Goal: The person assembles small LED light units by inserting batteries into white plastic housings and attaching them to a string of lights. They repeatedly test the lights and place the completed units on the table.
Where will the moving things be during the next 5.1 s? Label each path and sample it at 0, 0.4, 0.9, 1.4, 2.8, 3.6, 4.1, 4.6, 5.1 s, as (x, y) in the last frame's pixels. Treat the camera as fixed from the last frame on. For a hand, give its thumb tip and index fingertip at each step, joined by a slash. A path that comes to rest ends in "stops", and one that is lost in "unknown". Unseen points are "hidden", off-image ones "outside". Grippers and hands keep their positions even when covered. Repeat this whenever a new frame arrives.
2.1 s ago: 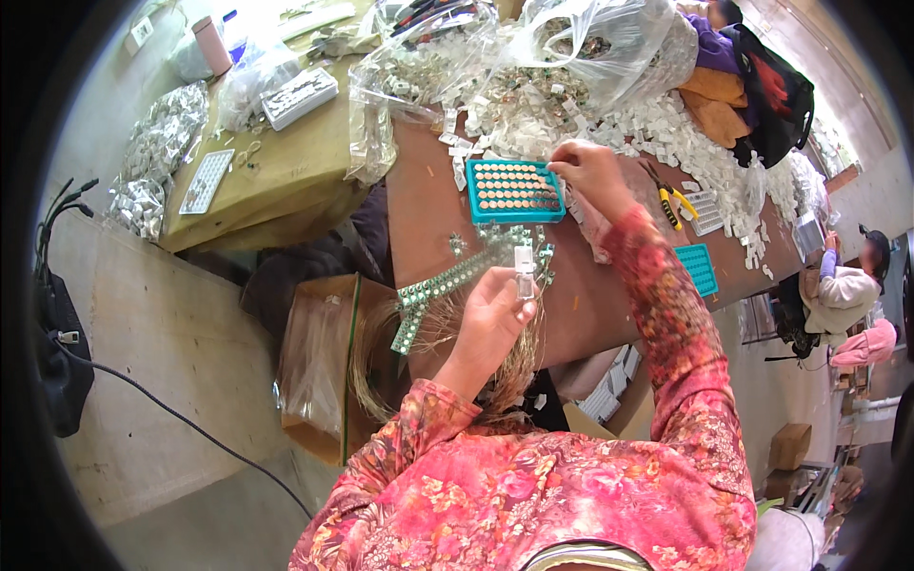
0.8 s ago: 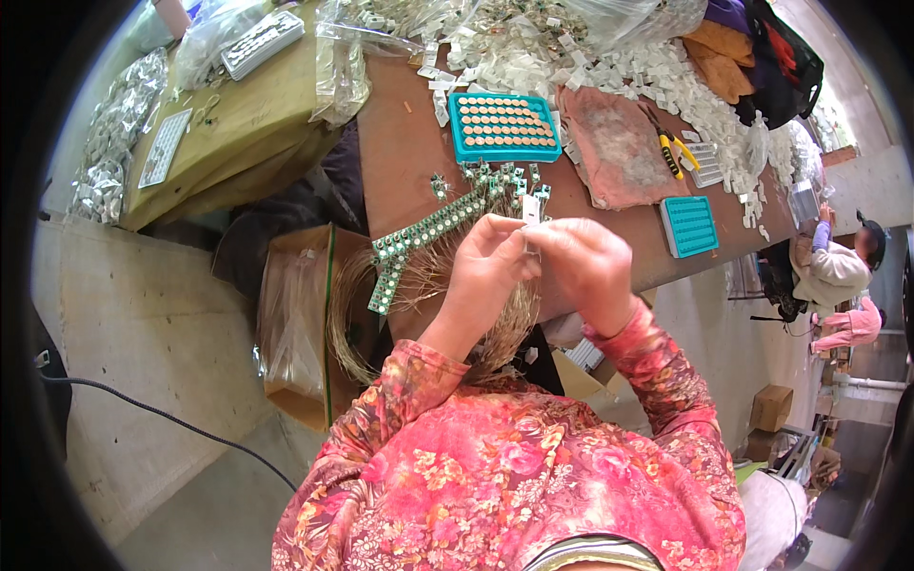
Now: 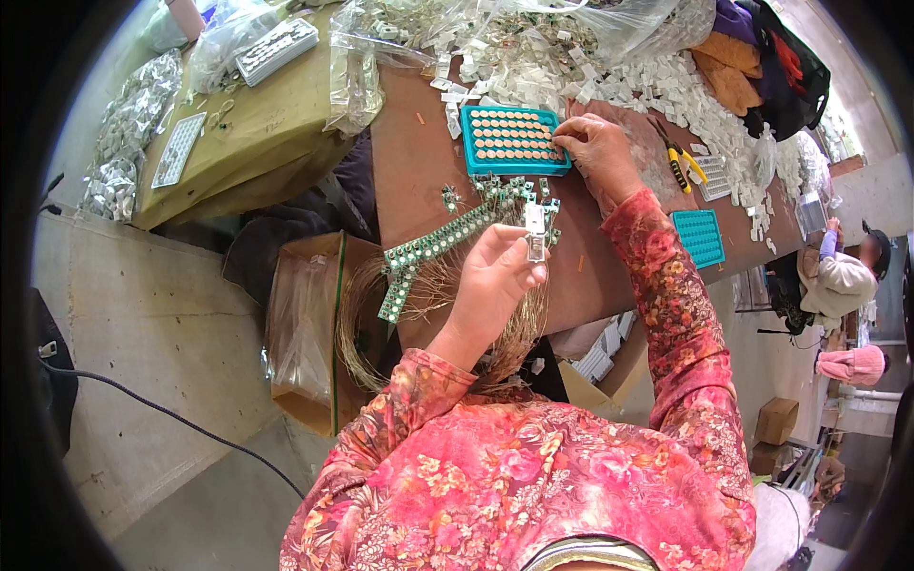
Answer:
white plastic battery housing: (536, 233) (536, 232) (542, 239) (536, 236) (565, 280) (564, 277) (546, 261) (561, 266) (569, 276)
left hand: (517, 244)/(521, 233) (519, 242)/(522, 234) (530, 249)/(531, 243) (524, 245)/(527, 239) (550, 274)/(568, 267) (548, 270)/(554, 256) (526, 256)/(532, 241) (545, 264)/(551, 250) (552, 267)/(562, 255)
right hand: (561, 138)/(561, 134) (560, 212)/(563, 202) (553, 251)/(556, 242) (552, 263)/(546, 245) (568, 290)/(573, 269) (577, 287)/(585, 262) (630, 193)/(631, 187) (632, 223)/(624, 225) (588, 271)/(594, 266)

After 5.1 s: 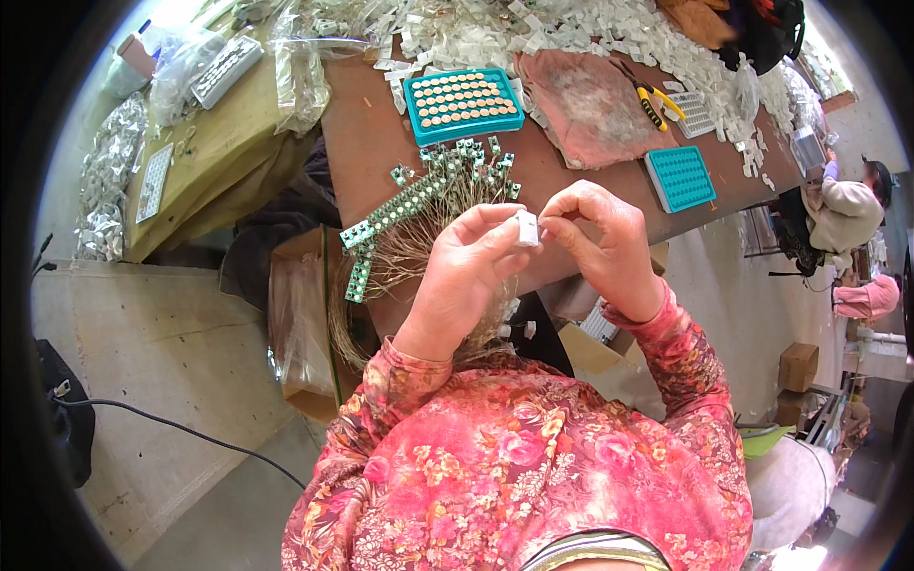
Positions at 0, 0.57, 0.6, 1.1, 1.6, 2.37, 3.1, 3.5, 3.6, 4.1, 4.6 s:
white plastic battery housing: (527, 230) (539, 240) (538, 240) (540, 245) (542, 251) hidden hidden hidden hidden hidden hidden
white plastic battery housing: hidden hidden hidden hidden hidden hidden hidden (391, 100) (388, 97) (371, 82) (482, 228)
small green circuit board with LED wire: hidden hidden hidden hidden hidden (508, 192) (573, 224) (560, 210) (557, 211) (557, 211) (508, 239)
left hand: (505, 223)/(518, 209) (523, 229)/(535, 217) (523, 229)/(535, 218) (528, 235)/(539, 225) (531, 240)/(541, 230) (555, 380)/(568, 366) (389, 94)/(395, 83) (377, 99)/(379, 92) (380, 100)/(385, 91) (367, 90)/(368, 80) (474, 242)/(469, 227)
right hand: (547, 222)/(552, 216) (556, 233)/(558, 229) (557, 233)/(558, 229) (556, 241)/(560, 237) (558, 249)/(558, 243) (515, 195)/(523, 190) (571, 230)/(574, 214) (567, 223)/(561, 208) (567, 221)/(561, 210) (558, 223)/(555, 213) (528, 240)/(507, 240)

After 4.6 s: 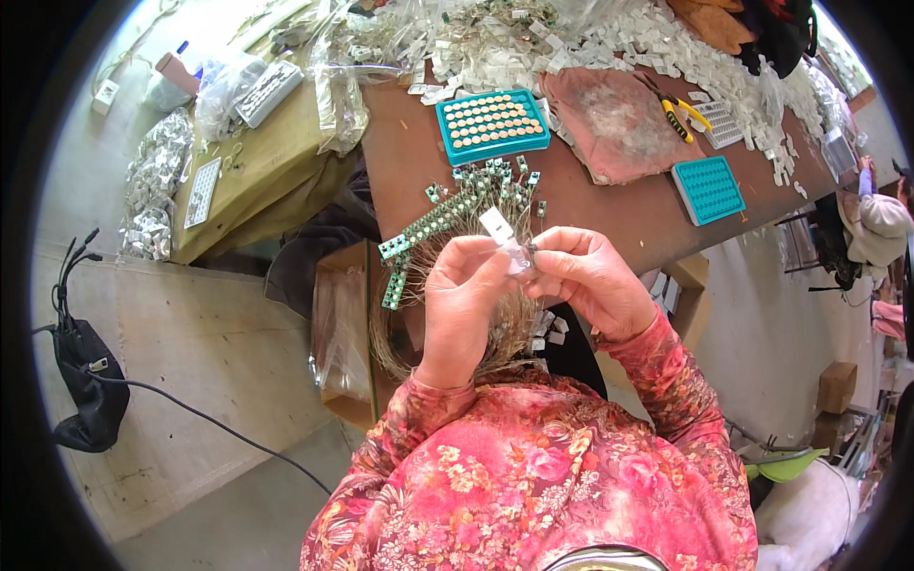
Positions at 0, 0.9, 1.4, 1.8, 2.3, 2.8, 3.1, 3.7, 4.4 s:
white plastic battery housing: (506, 241) (516, 242) (504, 242) (510, 239) (508, 232) (513, 209) (513, 207) (516, 204) (522, 206)
small green circuit board with LED wire: (530, 251) (520, 252) (507, 250) hidden hidden hidden hidden hidden hidden
left hand: (499, 255)/(495, 241) (517, 264)/(508, 254) (507, 261)/(494, 254) (494, 246)/(504, 248) (488, 243)/(496, 237) (498, 223)/(501, 213) (497, 221)/(500, 210) (502, 218)/(506, 209) (511, 219)/(514, 213)
right hand: (548, 253)/(530, 253) (537, 258)/(529, 268) (532, 274)/(530, 277) (529, 284)/(524, 282) (564, 144)/(562, 134) (537, 123)/(540, 117) (551, 125)/(551, 119) (545, 199)/(547, 191) (538, 218)/(527, 204)

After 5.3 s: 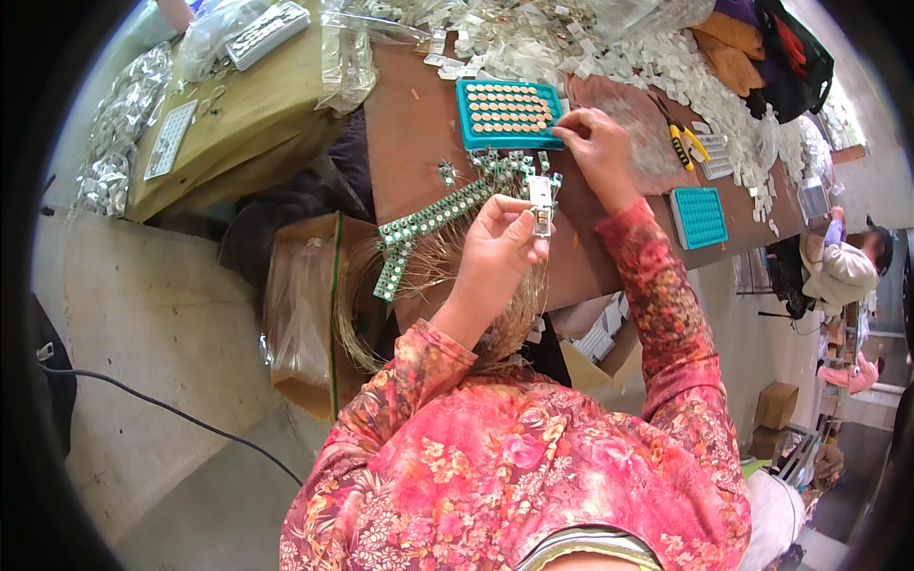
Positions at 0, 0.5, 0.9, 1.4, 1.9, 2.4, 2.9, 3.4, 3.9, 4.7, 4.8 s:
white plastic battery housing: (541, 206) (545, 210) (540, 211) (547, 210) (558, 240) (558, 246) (568, 248) (516, 227) (521, 228) (575, 252) (579, 253)
left hand: (525, 213)/(526, 208) (532, 218)/(530, 214) (530, 218)/(529, 215) (534, 223)/(532, 217) (535, 231)/(557, 221) (539, 235)/(560, 231) (551, 243)/(562, 229) (500, 227)/(499, 204) (511, 230)/(503, 201) (561, 242)/(570, 227) (566, 243)/(578, 229)
right hand: (558, 128)/(563, 125) (555, 218)/(562, 208) (553, 223)/(559, 215) (551, 235)/(557, 206) (566, 247)/(570, 229) (566, 262)/(567, 236) (586, 257)/(595, 222) (654, 180)/(653, 172) (637, 174)/(638, 170) (652, 201)/(643, 203) (641, 218)/(633, 219)

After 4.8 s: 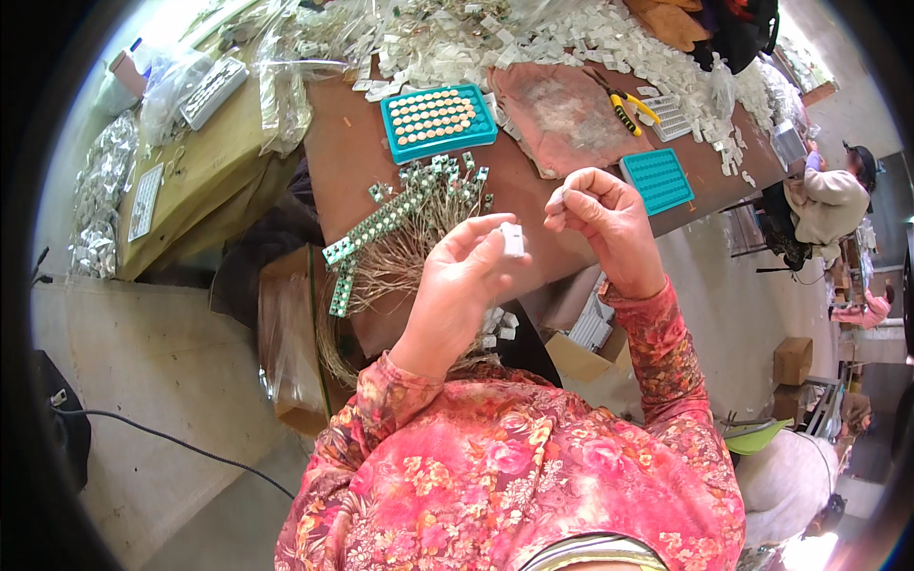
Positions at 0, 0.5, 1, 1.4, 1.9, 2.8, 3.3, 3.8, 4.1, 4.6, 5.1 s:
white plastic battery housing: (511, 240) (520, 246) (526, 257) (528, 264) (536, 276) hidden hidden hidden hidden hidden hidden
white plastic battery housing: hidden hidden hidden hidden hidden hidden (368, 86) (528, 133) (488, 158) (466, 231) (484, 229)
white plastic battery housing: hidden hidden hidden hidden hidden hidden (381, 85) (521, 181) stops
small green circuit board with LED wire: hidden hidden hidden hidden hidden (517, 205) (548, 223) (539, 230) (531, 234) (506, 242) (487, 243)
left hand: (492, 233)/(508, 217) (502, 238)/(519, 221) (516, 246)/(527, 233) (516, 251)/(529, 240) (534, 274)/(542, 258) (366, 125)/(373, 110) (376, 97)/(370, 79) (524, 146)/(518, 130) (503, 171)/(493, 171) (463, 244)/(471, 224) (482, 254)/(478, 236)
right hand: (569, 192)/(562, 195) (543, 239)/(546, 232) (538, 253)/(546, 246) (542, 257)/(547, 252) (550, 274)/(551, 261) (521, 205)/(522, 201) (556, 226)/(553, 218) (548, 235)/(541, 217) (544, 234)/(533, 221) (524, 237)/(509, 238) (503, 248)/(497, 251)

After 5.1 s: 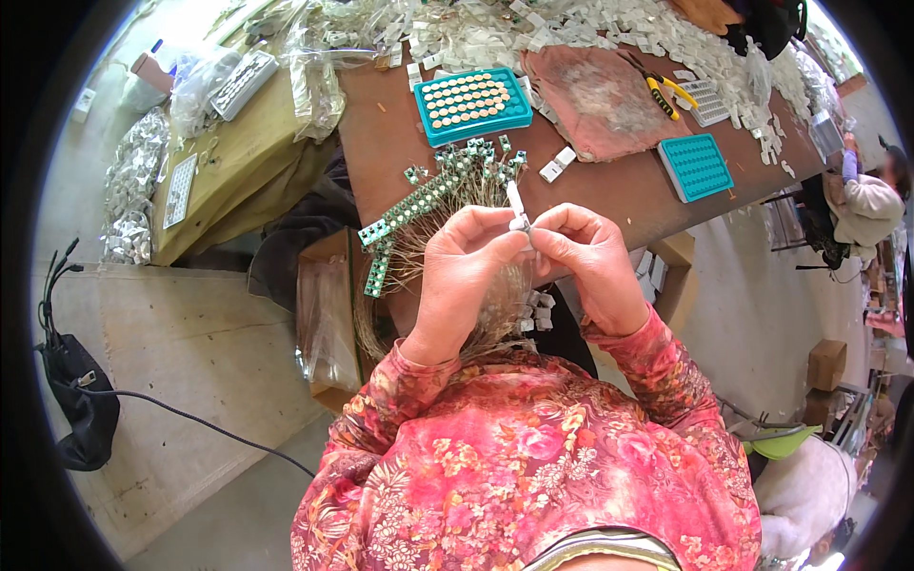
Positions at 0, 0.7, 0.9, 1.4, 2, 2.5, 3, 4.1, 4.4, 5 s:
white plastic battery housing: (518, 211) (506, 206) (506, 207) (504, 204) (507, 207) (500, 207) (500, 205) (509, 215) (518, 219) (493, 216)
small green circuit board with LED wire: (521, 226) (509, 217) (508, 218) (506, 212) (512, 221) (504, 219) (503, 216) hidden hidden hidden
left hand: (516, 236)/(513, 219) (508, 228)/(498, 216) (507, 226)/(498, 216) (509, 222)/(496, 217) (518, 231)/(498, 223) (509, 231)/(492, 224) (507, 226)/(490, 218) (507, 234)/(496, 223) (501, 222)/(513, 222) (475, 226)/(485, 220)
right hand: (538, 230)/(532, 233) (535, 245)/(529, 257) (533, 249)/(527, 259) (531, 243)/(522, 244) (534, 243)/(531, 247) (535, 238)/(533, 241) (525, 267)/(524, 271) (529, 261)/(533, 262) (526, 266)/(522, 265) (575, 230)/(576, 216)

